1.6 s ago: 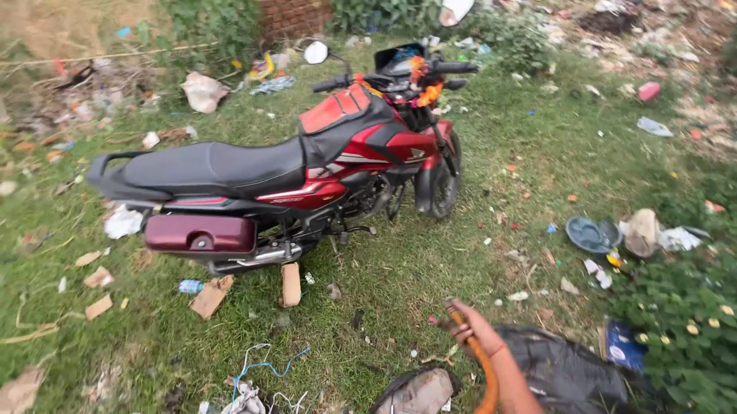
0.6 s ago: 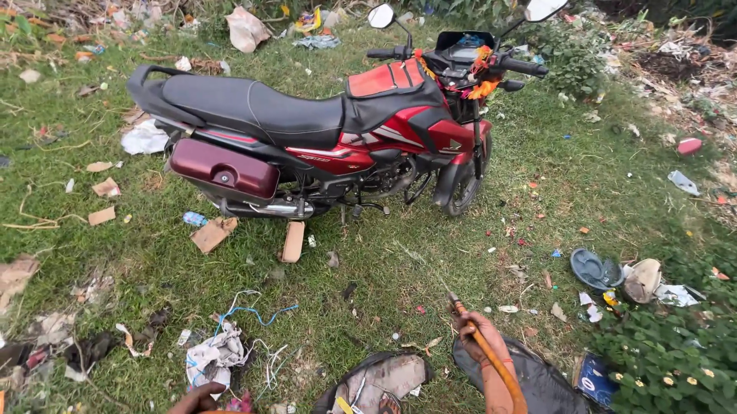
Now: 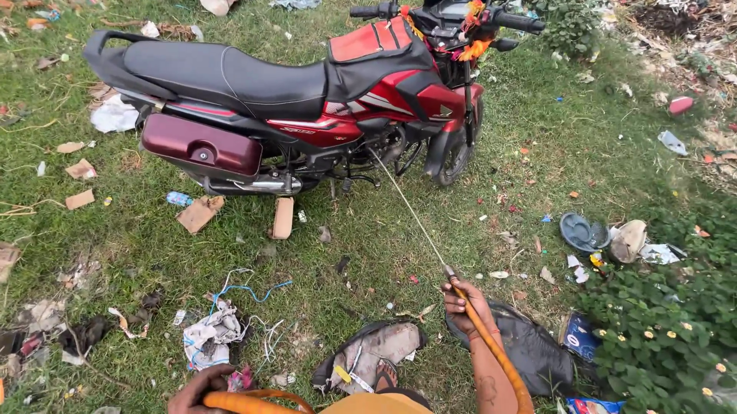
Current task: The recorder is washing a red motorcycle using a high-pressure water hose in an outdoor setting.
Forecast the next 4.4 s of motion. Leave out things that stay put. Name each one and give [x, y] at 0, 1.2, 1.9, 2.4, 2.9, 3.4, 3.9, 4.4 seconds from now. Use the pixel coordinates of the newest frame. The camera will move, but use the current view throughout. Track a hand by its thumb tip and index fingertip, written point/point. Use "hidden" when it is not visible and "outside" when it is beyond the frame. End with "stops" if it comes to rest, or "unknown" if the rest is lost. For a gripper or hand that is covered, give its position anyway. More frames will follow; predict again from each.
orange water hose with metal nozzle: [507, 366] [517, 371] [522, 377] [529, 384] [536, 392] [540, 399] [580, 377] [611, 350]
left hand: [228, 400]/[225, 366] [242, 402]/[235, 363] [250, 400]/[240, 364] [253, 397]/[246, 361] [253, 393]/[252, 357] [260, 390]/[254, 355] [340, 365]/[329, 336] [410, 346]/[405, 324]
right hand: [457, 282]/[450, 276] [460, 286]/[453, 280] [467, 288]/[460, 282] [474, 292]/[468, 289] [482, 296]/[476, 294] [480, 303]/[477, 302] [517, 299]/[514, 301] [574, 314]/[562, 302]

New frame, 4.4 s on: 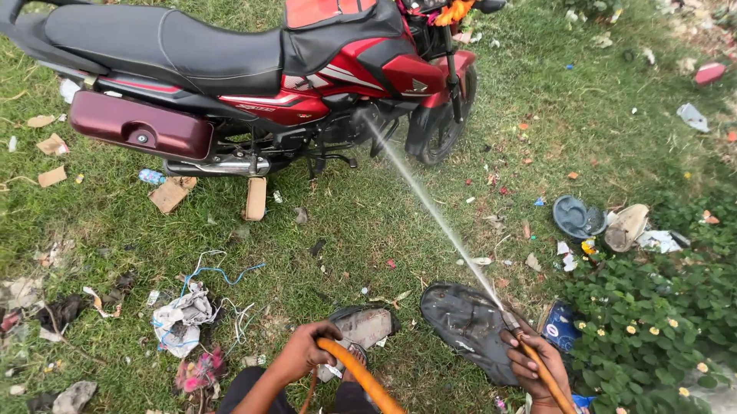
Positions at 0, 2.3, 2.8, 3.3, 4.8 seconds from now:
orange water hose with metal nozzle: [553, 388] hidden [358, 281] [295, 269] outside

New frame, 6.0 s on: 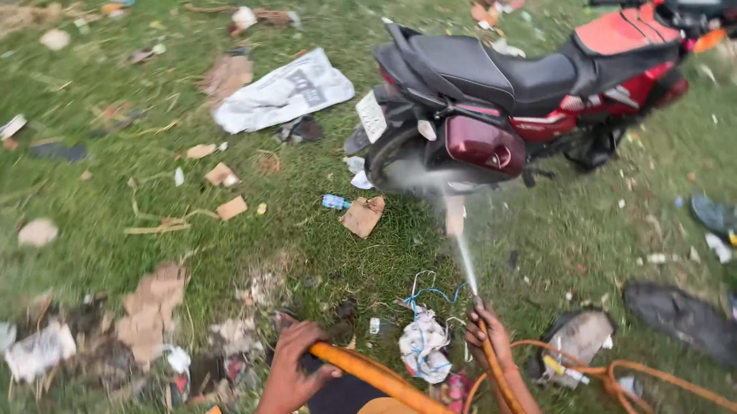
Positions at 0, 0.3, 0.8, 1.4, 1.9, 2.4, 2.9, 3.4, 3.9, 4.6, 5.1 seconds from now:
orange water hose with metal nozzle: [391, 385] [347, 317] [274, 251] [207, 260] [262, 245] [268, 244] [262, 250] [259, 252] [255, 248] stops
left hand: [342, 371]/[323, 336] [262, 264]/[260, 251] [203, 164]/[208, 161] [116, 97]/[128, 83] [240, 166]/[242, 164] [264, 171]/[264, 167] [252, 174]/[251, 173] [257, 179]/[254, 177] stops
right hand: [480, 309]/[477, 304] [411, 262]/[410, 256] [352, 254]/[352, 250] [247, 232]/[259, 233] [293, 233]/[310, 234] [298, 235]/[312, 236] [294, 230]/[311, 229] stops

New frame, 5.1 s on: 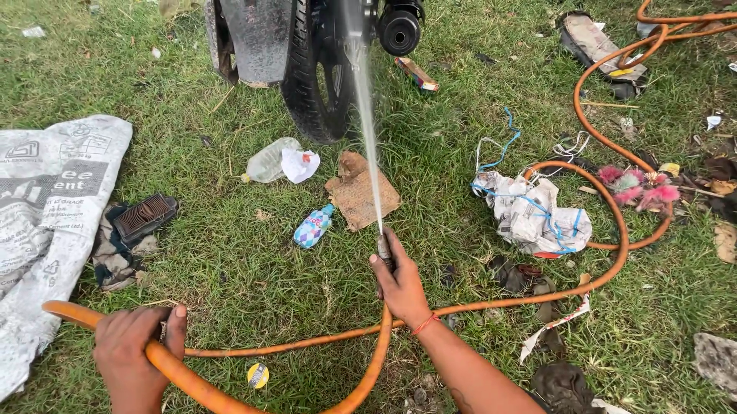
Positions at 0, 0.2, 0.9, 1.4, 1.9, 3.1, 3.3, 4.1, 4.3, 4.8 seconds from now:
left hand: [180, 307]/[166, 318] [191, 309]/[177, 315] [226, 313]/[207, 316] [218, 310]/[204, 310] [198, 306]/[186, 307] [209, 310]/[197, 310] [208, 310]/[195, 310] [200, 306]/[190, 309] stops
right hand: [371, 259]/[381, 228] [376, 257]/[386, 226] [384, 250]/[393, 217] [382, 252]/[392, 219] [376, 249]/[384, 218] [366, 262]/[372, 229] [372, 254]/[380, 225] [378, 253]/[387, 230] [377, 253]/[385, 235] [377, 256]/[385, 236]

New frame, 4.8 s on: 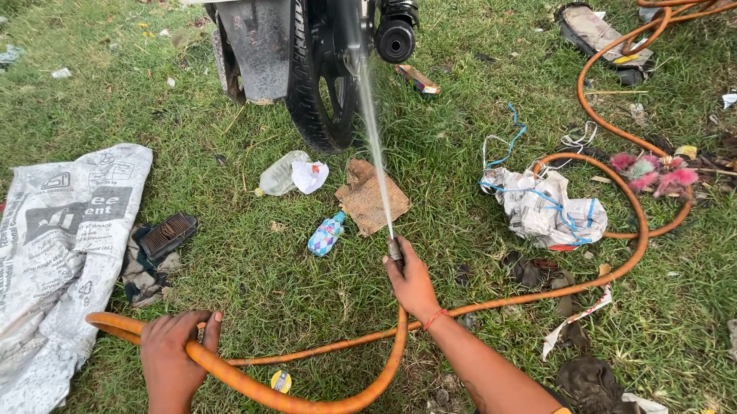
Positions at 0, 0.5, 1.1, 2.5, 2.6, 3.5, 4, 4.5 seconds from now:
orange water hose with metal nozzle: [372, 392] [368, 393] [370, 393] [388, 391] stops
left hand: [217, 319]/[207, 319] [214, 318]/[205, 319] [217, 316]/[207, 316] [240, 320]/[228, 319] [240, 320]/[226, 320] [250, 361]/[260, 344] [260, 377]/[258, 356] [256, 383]/[253, 359]
right hand: [384, 259]/[391, 239] [386, 262]/[393, 243] [390, 259]/[396, 243] [401, 259]/[409, 240] [397, 261]/[405, 239] [396, 262]/[402, 235] [391, 264]/[395, 235] [385, 267]/[389, 241]

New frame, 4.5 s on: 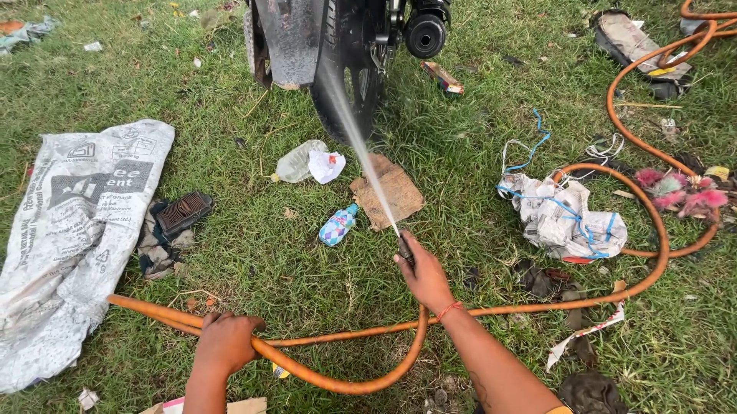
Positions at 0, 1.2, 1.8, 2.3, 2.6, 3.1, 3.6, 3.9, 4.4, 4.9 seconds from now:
orange water hose with metal nozzle: [390, 378] [389, 385] [391, 389] [386, 391] [384, 390] [377, 397] [366, 407] [363, 406] [338, 368] [338, 366]
left hand: [261, 354]/[261, 332] [252, 358]/[254, 327] [252, 363]/[253, 325] [259, 335]/[238, 302] [256, 339]/[235, 300] [246, 309]/[212, 280] [250, 291]/[207, 272] [248, 291]/[202, 273] [246, 296]/[202, 272] [254, 295]/[209, 266]
right hand: [397, 257]/[403, 232] [385, 272]/[388, 243] [382, 276]/[384, 249] [377, 273]/[380, 247] [374, 275]/[375, 248] [359, 279]/[361, 256] [351, 282]/[350, 262] [350, 280]/[349, 263] [348, 286]/[348, 270] [344, 283]/[345, 266]

